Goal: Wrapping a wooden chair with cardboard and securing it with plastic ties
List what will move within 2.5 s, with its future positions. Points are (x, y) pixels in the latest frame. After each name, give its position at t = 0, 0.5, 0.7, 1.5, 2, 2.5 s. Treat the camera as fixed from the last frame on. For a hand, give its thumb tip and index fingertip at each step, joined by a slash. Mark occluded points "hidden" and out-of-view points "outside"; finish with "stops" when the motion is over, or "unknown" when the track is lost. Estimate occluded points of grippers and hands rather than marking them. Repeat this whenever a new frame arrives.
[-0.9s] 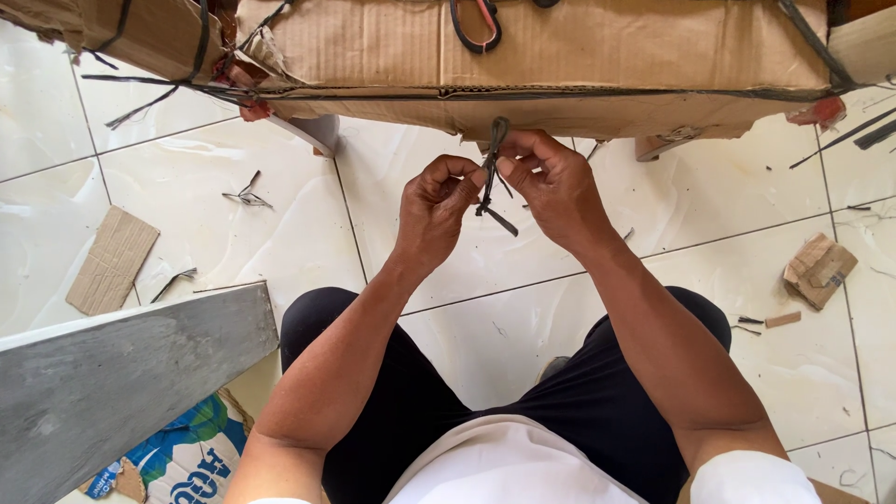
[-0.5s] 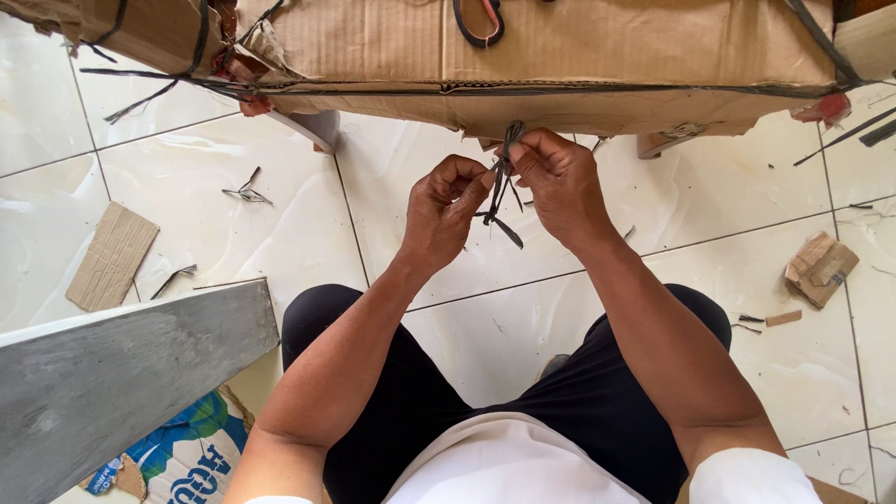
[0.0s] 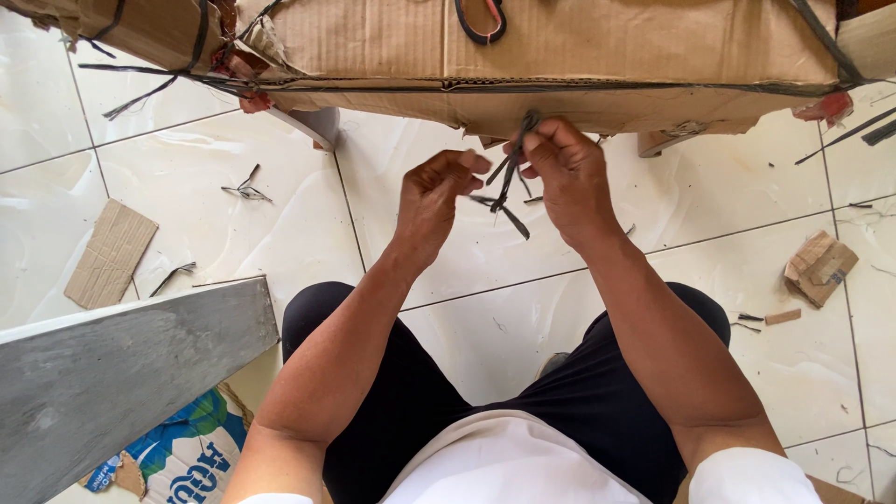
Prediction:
bundle of black plastic string: (514, 161) (506, 176) (494, 169) (455, 163) (452, 182) (455, 153)
left hand: (473, 157)/(484, 167) (498, 179)/(503, 172) (495, 171)/(490, 165) (456, 142)/(461, 153) (447, 126)/(488, 151) (453, 143)/(478, 159)
right hand: (526, 139)/(520, 142) (507, 150)/(498, 151) (511, 153)/(511, 154) (479, 226)/(478, 235) (519, 199)/(527, 212) (524, 191)/(530, 198)

